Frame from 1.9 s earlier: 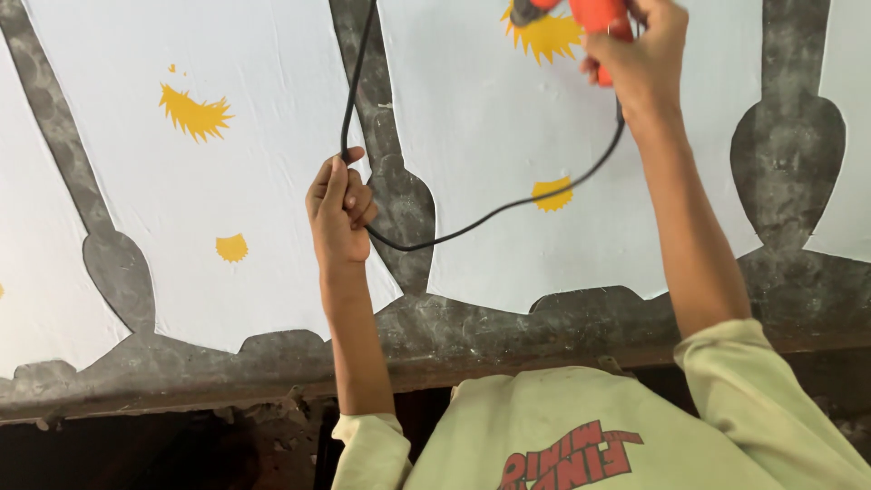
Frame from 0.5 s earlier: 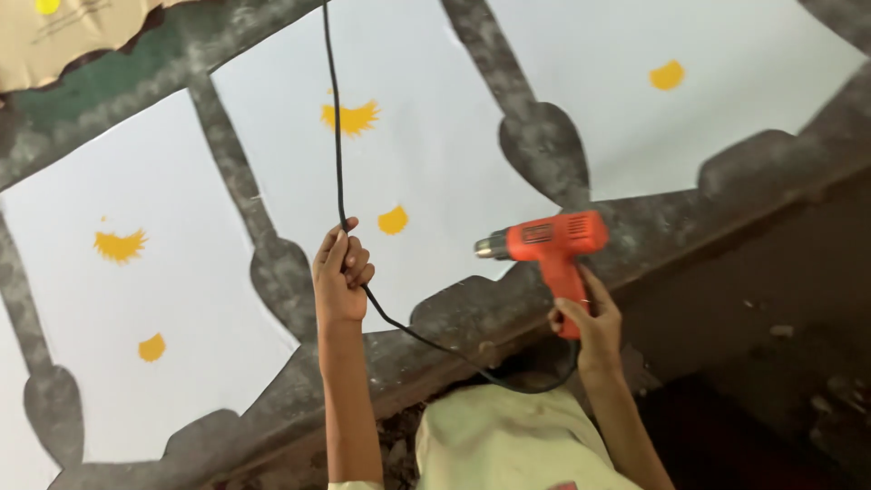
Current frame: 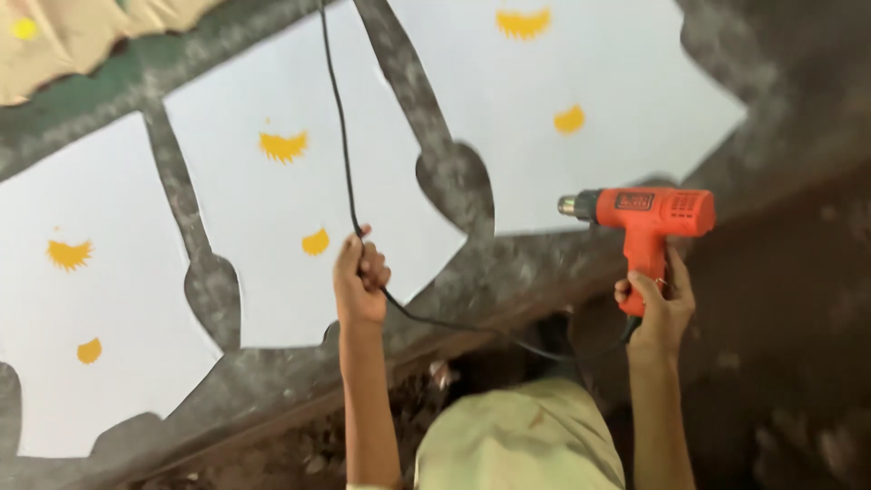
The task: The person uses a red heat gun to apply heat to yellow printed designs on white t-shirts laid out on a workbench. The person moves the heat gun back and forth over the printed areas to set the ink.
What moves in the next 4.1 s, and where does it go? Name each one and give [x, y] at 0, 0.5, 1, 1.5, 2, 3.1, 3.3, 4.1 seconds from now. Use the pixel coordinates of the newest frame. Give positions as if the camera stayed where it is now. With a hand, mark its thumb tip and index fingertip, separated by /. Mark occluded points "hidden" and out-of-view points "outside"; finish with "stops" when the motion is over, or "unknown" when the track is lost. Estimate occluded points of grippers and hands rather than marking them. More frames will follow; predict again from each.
red heat gun: [645, 222] [673, 90] [608, 66] [629, 90] [620, 71] outside outside [613, 34]
black power cord: [392, 299] [489, 255] [496, 237] [488, 228] [470, 207] [468, 195] [467, 192] [482, 197]
left hand: [353, 235]/[365, 228] [436, 213]/[444, 199] [446, 203]/[452, 188] [440, 188]/[447, 176] [427, 168]/[436, 158] [426, 162]/[434, 151] [425, 162]/[433, 151] [442, 157]/[452, 147]
right hand: [631, 273]/[661, 240] [685, 147]/[691, 104] [633, 114]/[628, 79] [650, 141]/[651, 105] [630, 127]/[639, 89] [600, 15]/outside [574, 2]/outside [635, 83]/[632, 46]

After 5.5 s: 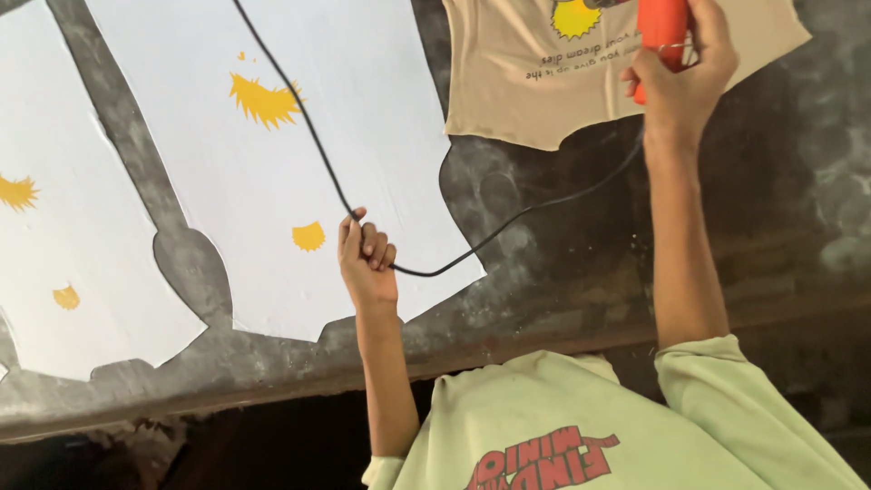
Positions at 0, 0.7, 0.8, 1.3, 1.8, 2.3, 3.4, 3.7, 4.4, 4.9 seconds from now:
red heat gun: [660, 24] [664, 26] [667, 28] [677, 44] [398, 217] [302, 149] [239, 56] [394, 189] outside outside
black power cord: [400, 269] [399, 261] [399, 264] [397, 290] [284, 384] [223, 378] [218, 358] [257, 391] [508, 365] [674, 293]
left hand: [353, 222]/[361, 213] [352, 212]/[363, 204] [350, 216]/[361, 208] [347, 243]/[358, 234] [225, 340]/[235, 327] [173, 338]/[179, 328] [167, 328]/[172, 316] [209, 347]/[218, 336] [472, 312]/[487, 308] [644, 232]/[664, 230]
right hand: [646, 50]/outside [647, 52]/outside [656, 50]/outside [664, 66]/[698, 6] [427, 278]/[433, 226] [328, 199]/[327, 150] [280, 106]/[261, 53] [407, 252]/[426, 207] outside/[865, 369] outside

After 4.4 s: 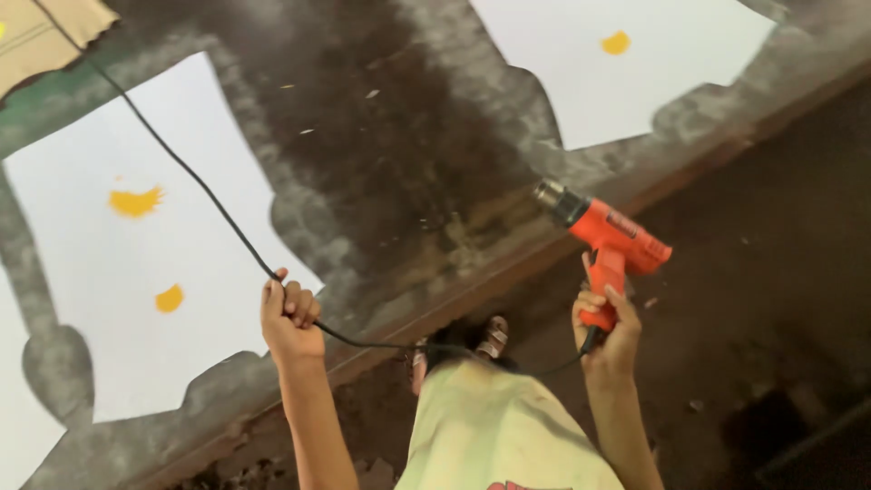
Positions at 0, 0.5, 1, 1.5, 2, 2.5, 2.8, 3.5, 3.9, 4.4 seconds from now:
red heat gun: [611, 242] [708, 94] outside outside outside outside outside outside outside outside
black power cord: [325, 329] [435, 234] [489, 182] [578, 160] [631, 117] [611, 64] [589, 58] [599, 65] [597, 67] [616, 71]
left hand: [275, 279]/[285, 273] [388, 193]/[398, 187] [437, 145]/[447, 136] [519, 132]/[525, 122] [576, 90]/[580, 83] [564, 54]/[570, 50] [543, 53]/[550, 49] [547, 55]/[554, 50] [542, 55]/[549, 50] [557, 47]/[564, 42]
right hand: [613, 289]/[604, 257] [696, 131]/[702, 123] [669, 47]/[687, 9] [699, 37]/outside [669, 6]/outside outside outside outside outside outside

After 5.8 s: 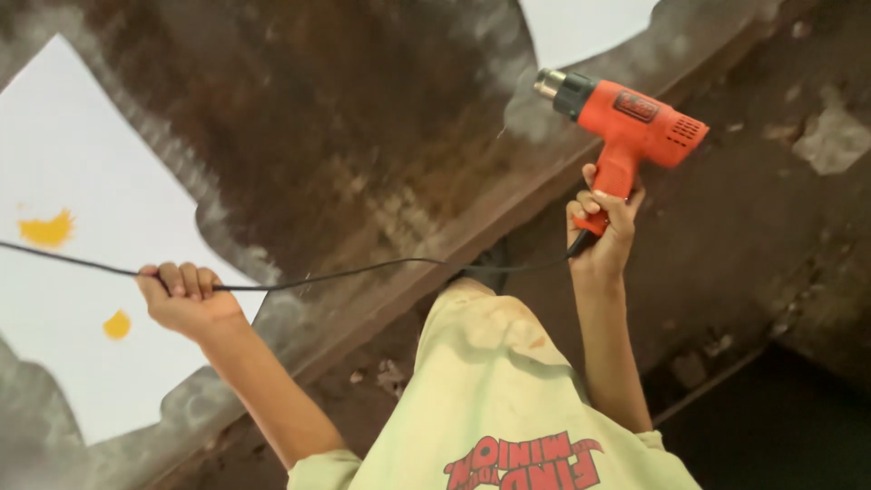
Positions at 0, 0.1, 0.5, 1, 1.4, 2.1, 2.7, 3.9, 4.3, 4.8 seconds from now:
red heat gun: [627, 129] [649, 78] outside outside outside outside outside outside outside outside
black power cord: [259, 287] [268, 272] [331, 193] [410, 158] [444, 132] [444, 41] [440, 20] [505, 37] [570, 39] outside
left hand: [144, 272]/[156, 276] [162, 257]/[181, 263] [224, 182]/[244, 178] [304, 155]/[323, 143] [343, 129]/[360, 117] [352, 40]/[366, 25] [353, 19]/[366, 5] [415, 11]/outside outside outside
right hand: [603, 190]/[632, 164] [616, 150]/[649, 121] outside outside outside outside outside outside outside outside

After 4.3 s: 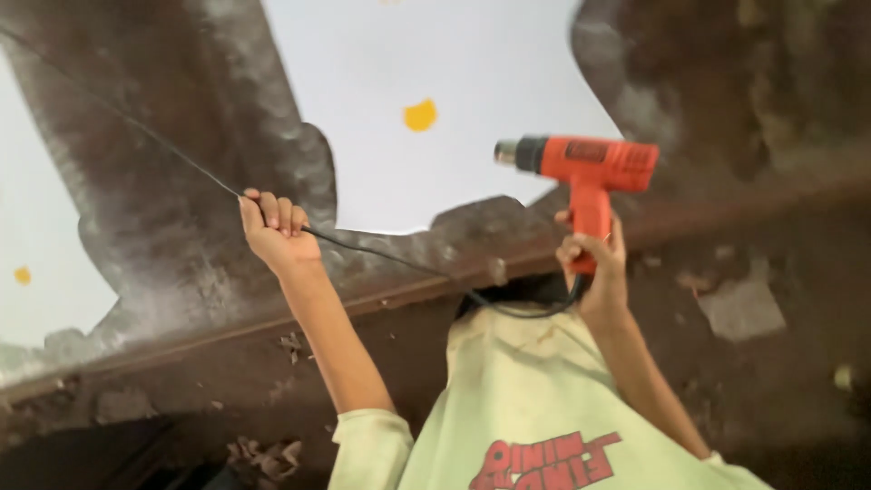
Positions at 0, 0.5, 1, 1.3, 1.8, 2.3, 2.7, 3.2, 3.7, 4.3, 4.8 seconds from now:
red heat gun: [585, 170] outside outside outside outside outside outside outside outside outside outside
black power cord: [324, 237] [487, 180] [741, 88] outside outside outside outside outside outside outside outside
left hand: [240, 198]/[256, 199] [410, 116]/[428, 123] [685, 17]/[707, 20] outside outside outside outside outside outside outside outside
right hand: [582, 242]/[595, 203] outside outside outside outside outside outside outside outside outside outside

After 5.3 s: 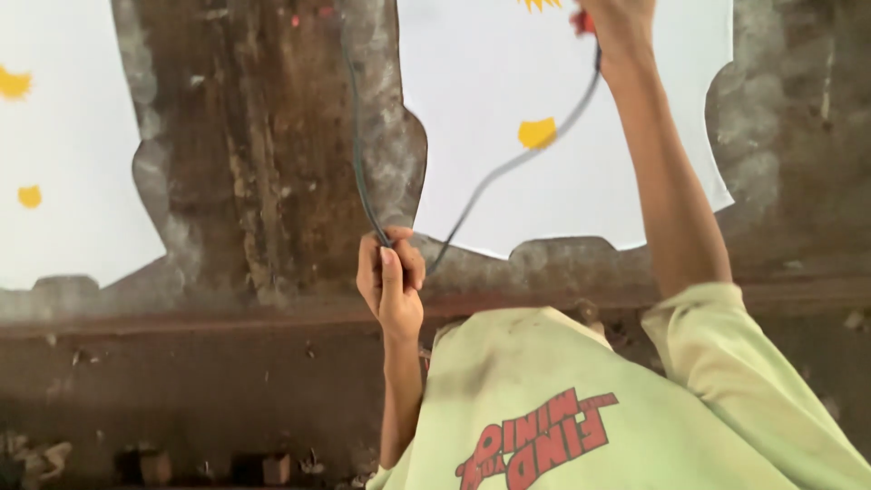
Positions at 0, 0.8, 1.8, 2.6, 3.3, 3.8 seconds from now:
red heat gun: [584, 22] outside outside outside outside outside
black power cord: [435, 261] [632, 280] outside hidden hidden hidden
left hand: [384, 250]/[408, 236] [645, 326]/[643, 302] outside unknown
right hand: [579, 4]/[591, 2] outside outside outside outside outside

